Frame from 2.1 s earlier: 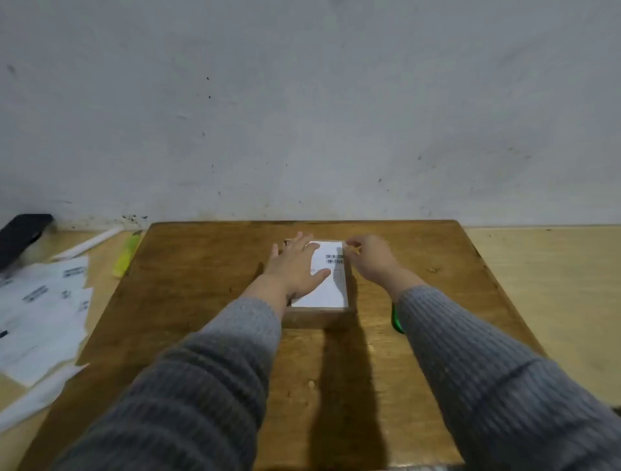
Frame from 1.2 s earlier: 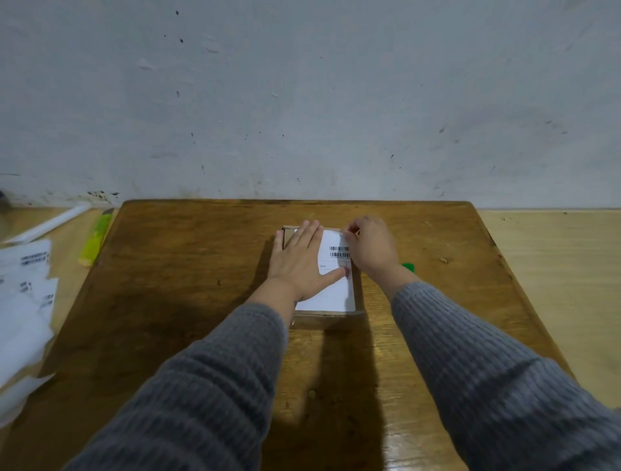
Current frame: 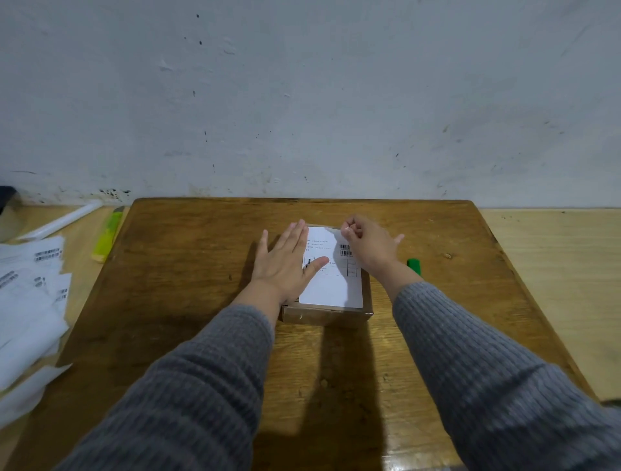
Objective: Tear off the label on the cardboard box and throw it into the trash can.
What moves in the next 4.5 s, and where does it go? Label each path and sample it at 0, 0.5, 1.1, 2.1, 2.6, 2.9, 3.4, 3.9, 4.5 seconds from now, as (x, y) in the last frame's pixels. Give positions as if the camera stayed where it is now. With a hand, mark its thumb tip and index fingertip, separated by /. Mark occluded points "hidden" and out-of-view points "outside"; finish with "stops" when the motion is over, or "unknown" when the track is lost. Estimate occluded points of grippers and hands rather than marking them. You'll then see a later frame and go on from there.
small brown cardboard box: (327, 275) (327, 275) (327, 275) (333, 270) (336, 269) (337, 262) (339, 257) stops
white shipping label: (331, 267) (332, 265) (333, 269) (339, 260) (344, 258) (352, 256) (346, 248) (349, 257) (352, 258)
left hand: (326, 256)/(306, 221) (325, 255)/(304, 220) (324, 254)/(307, 221) (333, 286)/(309, 233) (332, 285)/(309, 230) (332, 279)/(311, 224) (332, 260)/(321, 221) (351, 285)/(325, 223) (353, 284)/(329, 227)
right hand: (345, 224)/(341, 230) (354, 225)/(353, 203) (329, 228)/(326, 234) (329, 250)/(329, 215) (356, 213)/(345, 209) (366, 206)/(362, 202) (355, 233)/(351, 212) (360, 226)/(355, 221) (359, 233)/(370, 226)

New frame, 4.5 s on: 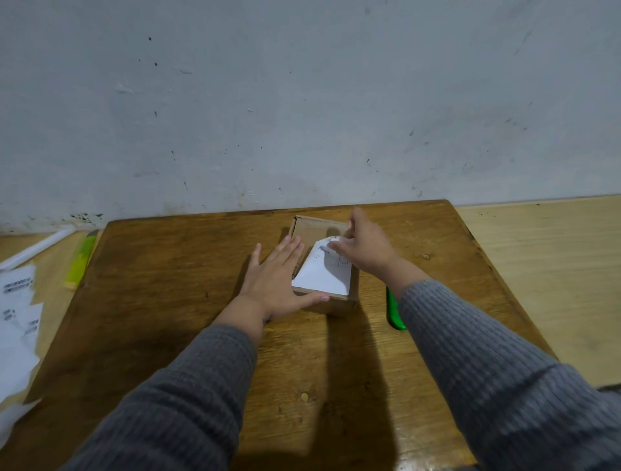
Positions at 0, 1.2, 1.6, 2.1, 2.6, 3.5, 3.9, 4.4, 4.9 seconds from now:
small brown cardboard box: (321, 264) (323, 260) (315, 254) (311, 249) (306, 249) (301, 236) (301, 236) hidden hidden
white shipping label: (325, 267) (334, 265) (334, 262) (350, 262) (368, 267) outside outside outside outside
left hand: (329, 293)/(303, 237) (329, 290)/(317, 247) (317, 278)/(319, 246) (321, 283)/(324, 247) (372, 245)/(373, 233) outside outside outside outside
right hand: (331, 241)/(342, 234) (345, 231)/(352, 239) (342, 241)/(352, 237) (364, 243)/(364, 236) (383, 246)/(380, 237) outside outside outside outside

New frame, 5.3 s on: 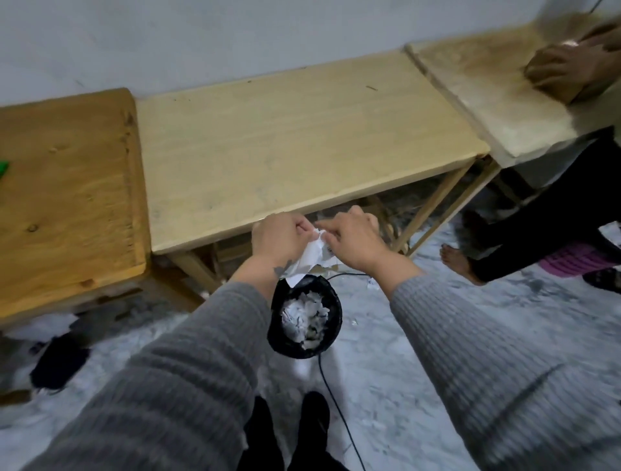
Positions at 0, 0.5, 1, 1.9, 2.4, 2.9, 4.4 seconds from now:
white shipping label: (312, 256) (317, 255) (312, 277) (301, 281) (300, 276) (301, 282) (319, 307)
left hand: (319, 226)/(314, 234) (315, 225)/(315, 234) (309, 256)/(308, 263) (286, 275)/(289, 277) (288, 272)/(288, 269) (298, 257)/(300, 256) (269, 286)/(270, 287)
right hand: (322, 228)/(315, 223) (318, 223)/(324, 230) (323, 256)/(321, 261) (312, 274)/(307, 275) (301, 271)/(304, 271) (311, 271)/(311, 277) (328, 295)/(325, 293)

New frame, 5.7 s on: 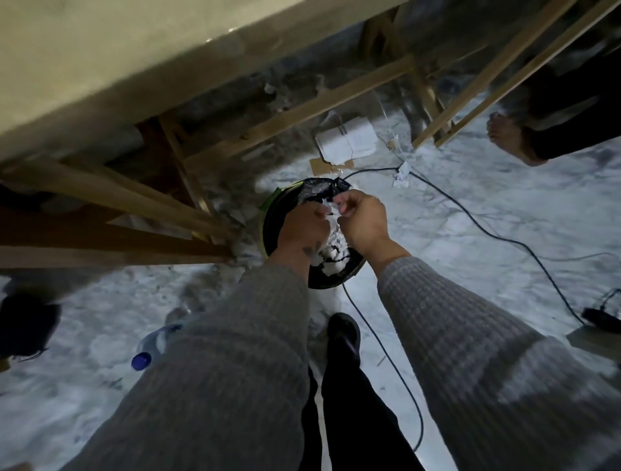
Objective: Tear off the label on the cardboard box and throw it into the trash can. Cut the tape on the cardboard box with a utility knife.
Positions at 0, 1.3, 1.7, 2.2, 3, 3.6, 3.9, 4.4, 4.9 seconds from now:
white shipping label: (331, 214) (331, 229) (338, 220) hidden hidden hidden hidden hidden hidden
left hand: (322, 220)/(332, 212) (316, 222)/(317, 236) (324, 216)/(330, 211) (258, 200)/(289, 197) unknown
right hand: (350, 220)/(331, 206) (354, 209)/(343, 206) (357, 217)/(346, 212) (307, 163)/(303, 181) unknown

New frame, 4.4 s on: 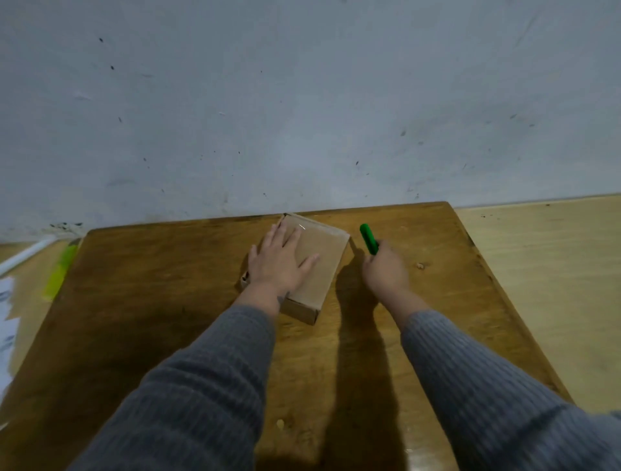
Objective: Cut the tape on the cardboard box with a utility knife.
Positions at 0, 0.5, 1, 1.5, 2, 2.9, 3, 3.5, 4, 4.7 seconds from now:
small brown cardboard box: (297, 265) (261, 291) (257, 294) (255, 294) (254, 294) (254, 291) (254, 292) (274, 281) (301, 258) (299, 259)
green utility knife: (371, 241) (307, 235) (274, 241) (268, 243) (267, 243) (319, 261) (324, 261) (338, 249) (327, 226) (303, 284)
left hand: (318, 251)/(296, 223) (277, 279)/(259, 245) (287, 283)/(250, 245) (287, 282)/(245, 246) (287, 281)/(246, 245) (288, 283)/(249, 247) (287, 282)/(247, 247) (300, 263)/(259, 238) (302, 267)/(291, 236) (287, 313)/(283, 254)
right hand: (370, 253)/(378, 241) (313, 255)/(310, 223) (285, 242)/(275, 225) (282, 242)/(269, 227) (288, 245)/(266, 227) (339, 262)/(322, 243) (344, 263)/(327, 243) (341, 263)/(341, 241) (330, 238)/(329, 218) (330, 279)/(312, 266)

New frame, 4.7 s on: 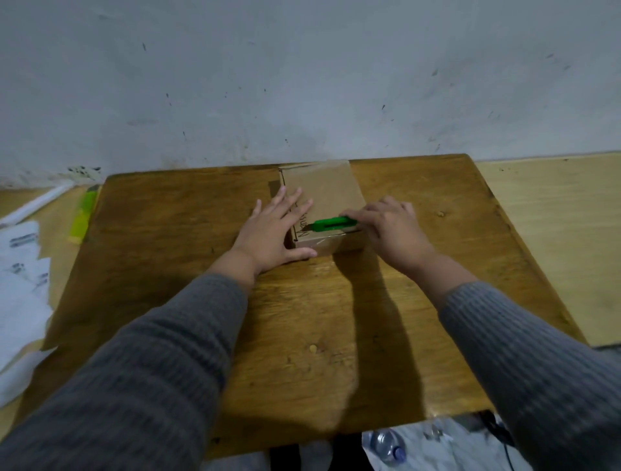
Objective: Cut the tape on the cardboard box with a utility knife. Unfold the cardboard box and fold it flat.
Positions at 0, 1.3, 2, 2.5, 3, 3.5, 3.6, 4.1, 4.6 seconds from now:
small brown cardboard box: (323, 205) (327, 208) (327, 206) (328, 205) (329, 201) (329, 200) (330, 201) (316, 213) (302, 227)
green utility knife: (333, 224) (362, 222) (391, 218) (411, 197) (399, 198) (388, 202) (386, 197) (392, 216) (392, 216)
left hand: (316, 253)/(311, 196) (343, 243)/(336, 195) (357, 237)/(348, 192) (357, 236)/(348, 191) (358, 234)/(348, 189) (363, 232)/(342, 187) (352, 208)/(331, 177) (286, 218)/(277, 193) (259, 246)/(253, 216)
right hand: (361, 218)/(342, 206) (387, 205)/(362, 197) (425, 206)/(396, 196) (427, 204)/(417, 184) (402, 210)/(404, 190) (396, 207)/(400, 192) (386, 197)/(388, 182) (309, 218)/(320, 188) (275, 241)/(305, 202)

